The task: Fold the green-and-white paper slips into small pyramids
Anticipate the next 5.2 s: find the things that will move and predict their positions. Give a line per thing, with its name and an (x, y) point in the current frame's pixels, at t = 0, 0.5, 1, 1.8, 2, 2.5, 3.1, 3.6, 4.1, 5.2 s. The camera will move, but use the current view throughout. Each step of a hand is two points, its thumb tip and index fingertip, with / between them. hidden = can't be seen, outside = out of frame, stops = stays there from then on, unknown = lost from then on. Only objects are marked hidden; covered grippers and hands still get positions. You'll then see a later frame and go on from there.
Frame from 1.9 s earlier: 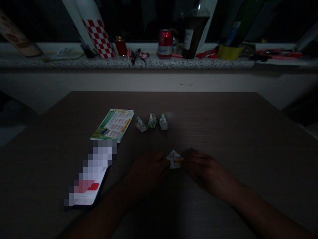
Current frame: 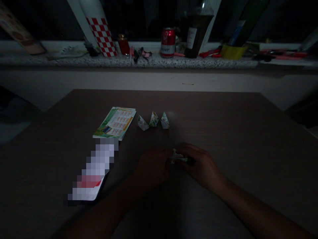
green-and-white folded paper slip: (176, 157) (175, 158) (176, 158) (178, 160) (182, 156) (185, 156) (190, 151) (190, 152) (190, 149) (189, 152)
left hand: (169, 160)/(175, 156) (169, 161)/(174, 156) (170, 160)/(174, 153) (171, 165)/(175, 163) (174, 162)/(178, 159) (181, 164)/(177, 153) (176, 159)/(175, 157) (177, 157)/(170, 157) (173, 154)/(175, 152) (177, 156)/(178, 163)
right hand: (179, 161)/(175, 155) (180, 161)/(176, 158) (190, 160)/(184, 159) (183, 163)/(176, 153) (182, 164)/(180, 151) (182, 163)/(187, 151) (187, 157)/(194, 149) (187, 156)/(194, 149) (188, 154)/(196, 147) (187, 158)/(194, 151)

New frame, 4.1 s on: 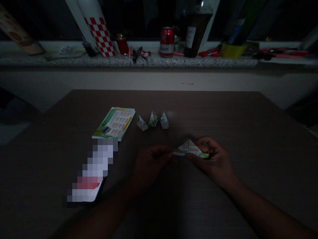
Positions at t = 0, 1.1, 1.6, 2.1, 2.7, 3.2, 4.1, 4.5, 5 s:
green-and-white folded paper slip: (190, 149) (188, 152) (187, 152) (190, 152) (187, 156) (186, 152) (184, 148) (184, 149) (182, 146)
left hand: (173, 154)/(174, 152) (176, 156)/(177, 164) (178, 161)/(169, 176) (176, 160)/(174, 167) (181, 165)/(176, 180) (181, 159)/(183, 172) (179, 160)/(178, 159) (181, 161)/(180, 161) (181, 159)/(178, 160)
right hand: (188, 154)/(195, 148) (186, 158)/(193, 151) (188, 161)/(193, 148) (189, 161)/(194, 146) (185, 165)/(188, 150) (185, 161)/(187, 153) (183, 160)/(185, 159) (181, 162)/(182, 163) (180, 164)/(184, 166)

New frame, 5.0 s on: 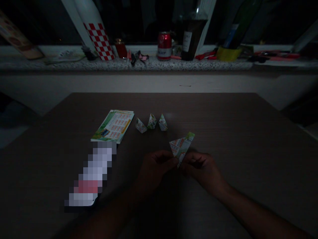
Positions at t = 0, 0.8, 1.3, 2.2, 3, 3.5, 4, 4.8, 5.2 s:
green-and-white folded paper slip: (180, 147) (187, 152) (187, 156) (177, 149) (182, 155) (181, 157) (180, 159) (179, 170) (180, 167)
left hand: (179, 160)/(177, 162) (181, 165)/(180, 166) (181, 168)/(179, 171) (175, 161)/(171, 164) (178, 161)/(177, 165) (177, 159)/(174, 163) (175, 156)/(173, 160) (177, 161)/(177, 163) (178, 164)/(178, 165)
right hand: (178, 166)/(182, 168) (181, 170)/(183, 169) (186, 166)/(186, 164) (203, 147)/(206, 150) (180, 160)/(183, 164) (182, 159)/(186, 167) (181, 159)/(183, 163) (181, 163)/(183, 166) (184, 162)/(184, 158)

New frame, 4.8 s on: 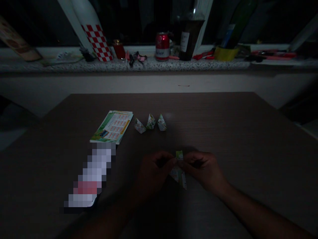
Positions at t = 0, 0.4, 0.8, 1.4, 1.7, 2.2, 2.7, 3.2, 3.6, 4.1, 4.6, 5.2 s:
green-and-white folded paper slip: (178, 169) (179, 167) (175, 157) (180, 161) (179, 168) (175, 187) (177, 191) (179, 190) (178, 188) (179, 176) (177, 159) (177, 164)
left hand: (176, 160)/(176, 163) (177, 163)/(177, 164) (176, 171)/(181, 172) (176, 163)/(180, 158) (177, 167)/(177, 169) (177, 172)/(177, 178) (177, 175)/(177, 181) (177, 173)/(178, 179) (177, 172)/(177, 178) (176, 162)/(178, 167) (174, 161)/(174, 165) (176, 163)/(175, 148)
right hand: (179, 162)/(181, 166) (183, 161)/(183, 158) (186, 167)/(187, 166) (185, 163)/(183, 163) (183, 163)/(184, 157) (178, 173)/(179, 172) (180, 173)/(183, 174) (183, 171)/(183, 173) (182, 170)/(182, 171) (181, 164)/(182, 167) (181, 161)/(180, 163) (180, 163)/(172, 160)

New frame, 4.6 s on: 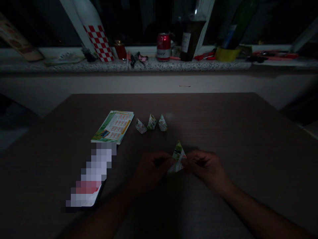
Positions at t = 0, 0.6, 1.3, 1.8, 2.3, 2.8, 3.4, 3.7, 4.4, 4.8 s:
green-and-white folded paper slip: (178, 159) (177, 165) (184, 164) (185, 169) (193, 175) (177, 149) (180, 160) (180, 159) (181, 166) (181, 169)
left hand: (175, 162)/(175, 165) (176, 163)/(176, 149) (178, 171)/(182, 158) (173, 159)/(177, 155) (183, 169)/(181, 174) (168, 150)/(167, 156) (171, 166)/(178, 162) (172, 164)/(175, 164) (176, 163)/(177, 165) (178, 166)/(177, 169)
right hand: (181, 162)/(181, 163) (181, 163)/(173, 160) (185, 166)/(176, 153) (185, 168)/(178, 155) (181, 172)/(179, 161) (187, 162)/(188, 153) (187, 172)/(181, 169) (187, 164)/(185, 164) (183, 165)/(180, 160) (182, 163)/(181, 166)

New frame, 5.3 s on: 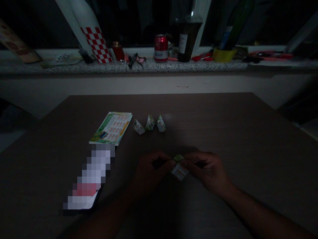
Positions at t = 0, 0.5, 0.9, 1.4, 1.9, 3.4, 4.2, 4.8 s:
green-and-white folded paper slip: (179, 167) (177, 163) (178, 154) (176, 155) (176, 156) (178, 173) (177, 149) (179, 154)
left hand: (175, 163)/(174, 165) (173, 159)/(174, 163) (177, 163)/(176, 166) (178, 165)/(176, 161) (178, 163)/(178, 158) (174, 166)/(177, 167) (174, 162)/(172, 162) (176, 165)/(174, 162)
right hand: (181, 162)/(178, 163) (181, 162)/(179, 162) (178, 164)/(179, 163) (177, 165)/(178, 161) (178, 165)/(176, 158) (178, 166)/(175, 169) (181, 163)/(183, 163) (179, 166)/(177, 162)

